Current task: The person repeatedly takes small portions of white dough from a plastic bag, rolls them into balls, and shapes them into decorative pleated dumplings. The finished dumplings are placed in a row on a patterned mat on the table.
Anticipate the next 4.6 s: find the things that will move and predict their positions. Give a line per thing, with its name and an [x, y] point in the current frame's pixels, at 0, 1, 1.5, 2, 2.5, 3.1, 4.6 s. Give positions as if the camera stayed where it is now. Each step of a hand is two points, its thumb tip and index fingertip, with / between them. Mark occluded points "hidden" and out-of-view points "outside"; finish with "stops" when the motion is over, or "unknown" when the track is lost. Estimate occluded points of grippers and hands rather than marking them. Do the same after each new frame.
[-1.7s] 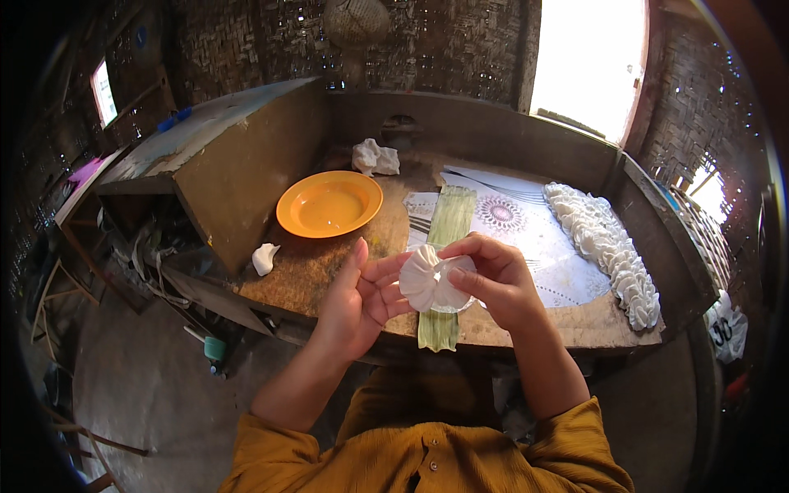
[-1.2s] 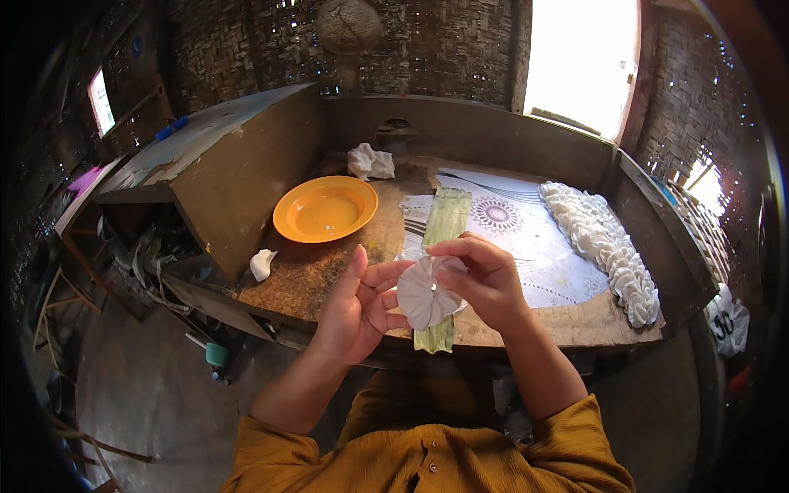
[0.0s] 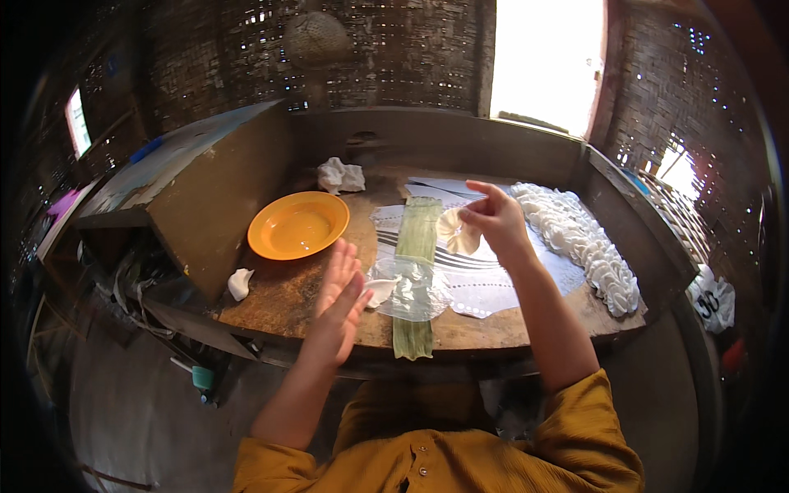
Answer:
large pleated dough flower: [457, 230] [487, 243] [499, 247] stops
smooth white dough piece: [381, 291] [381, 291] [409, 281] [385, 292] [373, 296] [360, 300] [391, 359]
round clear plastic sheet: [412, 288] [412, 288] [396, 287] stops
left hand: [358, 274]/[343, 241] [325, 267]/[323, 251] [377, 238]/[382, 243] [350, 256]/[390, 227] [254, 267]/[236, 258] [367, 305]/[372, 288] [387, 360]/[373, 273]
right hand: [462, 214]/[470, 188] [468, 241]/[466, 224] [400, 283]/[398, 258] [402, 305]/[399, 261] [445, 246]/[423, 278] [343, 298]/[356, 286] [447, 414]/[427, 279]

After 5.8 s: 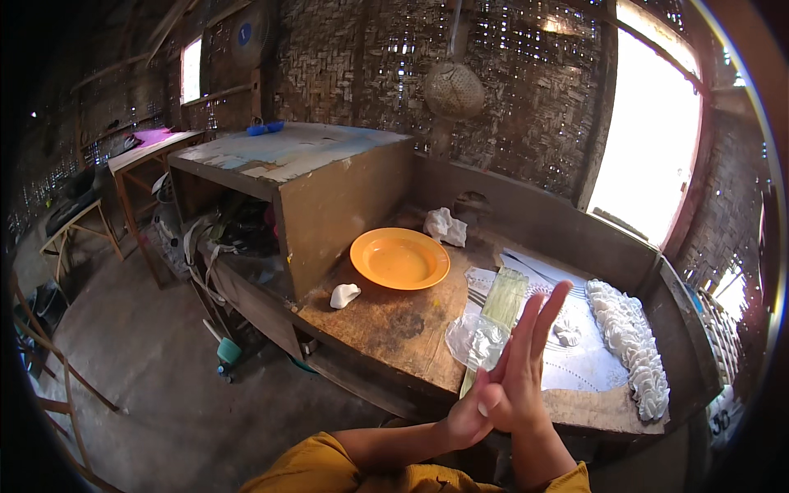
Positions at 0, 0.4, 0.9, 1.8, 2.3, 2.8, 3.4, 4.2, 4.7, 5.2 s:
smooth white dough piece: hidden hidden hidden [367, 356] [367, 348] [367, 349] [369, 346] [370, 343] [369, 341] [218, 345]
left hand: [468, 357]/[504, 321] [480, 357]/[509, 325] [482, 364]/[503, 333] [359, 303]/[392, 287] [352, 295]/[381, 288] [353, 296]/[384, 287] [352, 295]/[382, 285] [353, 293]/[382, 285] [350, 293]/[377, 285] [176, 282]/[200, 244]
right hand: [468, 412]/[499, 314] [484, 405]/[516, 305] [456, 424]/[486, 337] [436, 262]/[430, 259] [430, 232]/[417, 219] [457, 252]/[436, 251] [414, 261]/[395, 255] [460, 292]/[448, 283] [439, 268]/[445, 267] [385, 355]/[384, 351]

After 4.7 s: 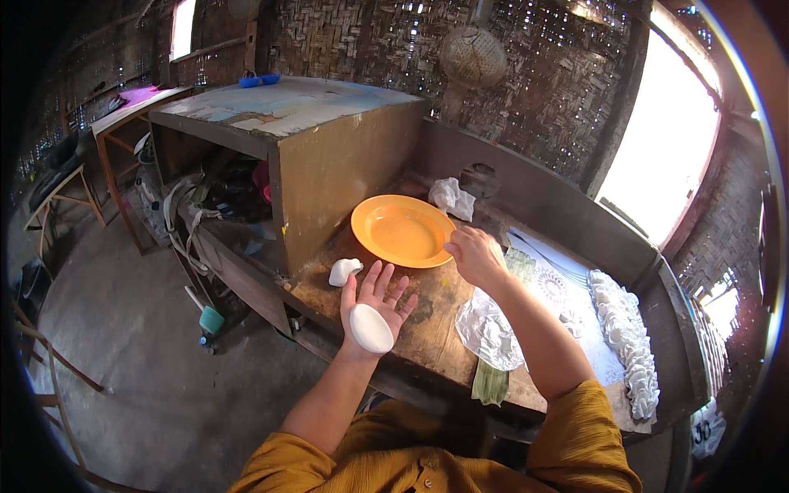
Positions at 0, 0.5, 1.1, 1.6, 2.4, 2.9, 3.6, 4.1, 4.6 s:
smooth white dough piece: [371, 328] [202, 349] [84, 391] [136, 372] [390, 395] [595, 366] [510, 347] [600, 315] [498, 356]
round clear plastic sheet: [489, 332] [489, 332] [489, 332] [489, 332] [489, 332] [480, 326] [486, 347] [603, 285] [481, 337]
left hand: [351, 275]/[381, 264] [147, 272]/[175, 223] [34, 320]/[39, 266] [84, 264]/[124, 216] [386, 290]/[435, 288] [473, 304]/[462, 286] [518, 316]/[515, 298] [504, 351]/[504, 328] [486, 409]/[492, 399]
right hand: [449, 249]/[455, 248] [393, 349]/[392, 344] [291, 459]/[313, 450] [315, 455]/[320, 444] [395, 412]/[421, 338] [586, 367]/[591, 359] [494, 364]/[500, 330] [583, 319]/[578, 302] [491, 359]/[515, 336]

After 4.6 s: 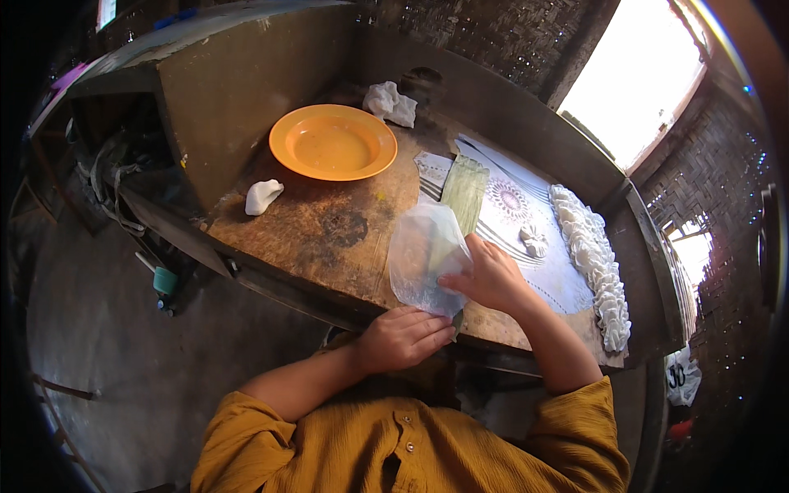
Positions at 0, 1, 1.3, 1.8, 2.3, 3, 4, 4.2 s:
smooth white dough piece: [451, 279] hidden hidden hidden [424, 218] [446, 268] [403, 243] [403, 243]
round clear plastic sheet: [429, 258] [454, 188] [454, 196] [432, 223] stops
small pleated dough flower: hidden hidden hidden [531, 262] [485, 231] [501, 262] [480, 307] [476, 312]
left hand: [442, 343]/[448, 331] [444, 352]/[450, 334] [450, 330]/[440, 280] [434, 232]/[437, 161] [463, 232]/[446, 192] [468, 275]/[451, 256] [481, 238]/[478, 279] [470, 248]/[472, 279]
right hand: [443, 282]/[469, 255] [461, 187]/[491, 173] [473, 179]/[496, 177] [547, 229]/[541, 240] [516, 314]/[537, 253] [473, 340]/[492, 252] [523, 277]/[492, 235] [480, 269]/[492, 224]

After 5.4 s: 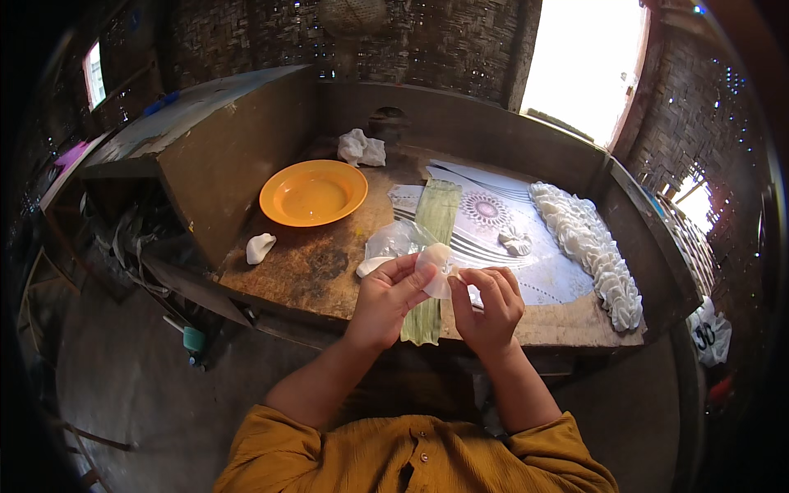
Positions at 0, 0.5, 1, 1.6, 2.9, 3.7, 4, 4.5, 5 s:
large pleated dough flower: [514, 242] [514, 242] [514, 242] [514, 242] [514, 242] [390, 238] [376, 299] [377, 319] [375, 318]
small pleated dough flower: [435, 270] [441, 284] [442, 297] [422, 262] [541, 222] [423, 193] [410, 258] [394, 300] [390, 303]
left hand: [424, 269]/[427, 256] [441, 289]/[437, 268] [440, 287]/[434, 266] [403, 258]/[415, 250] [341, 244]/[368, 231] [357, 230]/[383, 214] [342, 237]/[371, 212] [350, 240]/[384, 216] [344, 241]/[381, 219]
right hand: [460, 277]/[464, 272] [454, 281]/[454, 260] [449, 288]/[451, 244] [430, 300]/[443, 256] [532, 228]/[536, 225] [428, 220]/[419, 193] [408, 290]/[402, 262] [412, 321]/[387, 300] [416, 334]/[371, 313]

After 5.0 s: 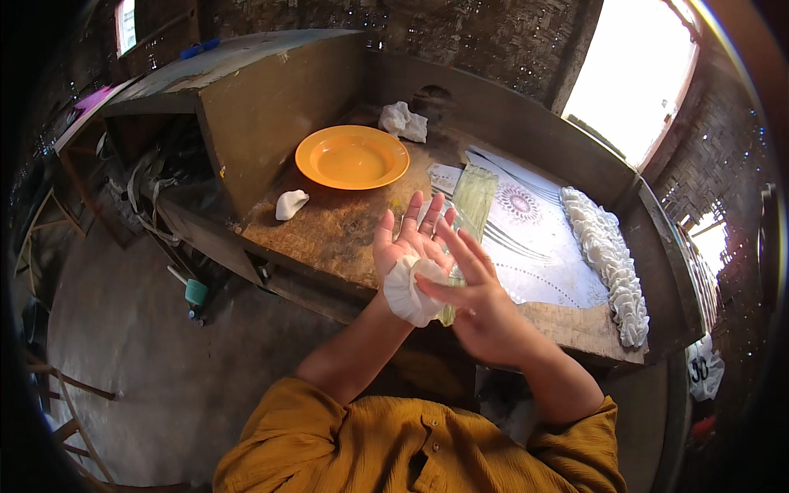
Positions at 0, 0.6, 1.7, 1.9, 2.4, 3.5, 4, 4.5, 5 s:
large pleated dough flower: [412, 292] [448, 278] [596, 256] hidden hidden hidden hidden hidden hidden
smooth white dough piece: [412, 244] [412, 244] [412, 244] [412, 244] [411, 244] [488, 243] [475, 254] [462, 282] hidden
round clear plastic sheet: [457, 241] [457, 241] [457, 241] [457, 241] [457, 241] [461, 244] [458, 254] [450, 264] [462, 207]
small pleated dough flower: [428, 279] [444, 273] [598, 255] hidden hidden hidden hidden hidden hidden
left hand: [388, 209]/[426, 193] [366, 217]/[405, 177] [401, 273]/[405, 230] [396, 271]/[399, 234] [357, 203]/[351, 194] [457, 215]/[456, 200] [451, 334]/[456, 319] [451, 335]/[457, 326] [448, 337]/[457, 327]
right hand: [452, 314]/[413, 285] [450, 291]/[443, 238] [592, 269]/[609, 242] [600, 259]/[616, 217] [412, 251]/[405, 225] [468, 262]/[466, 235] [463, 269]/[467, 264] [456, 286]/[476, 256] [467, 214]/[491, 209]

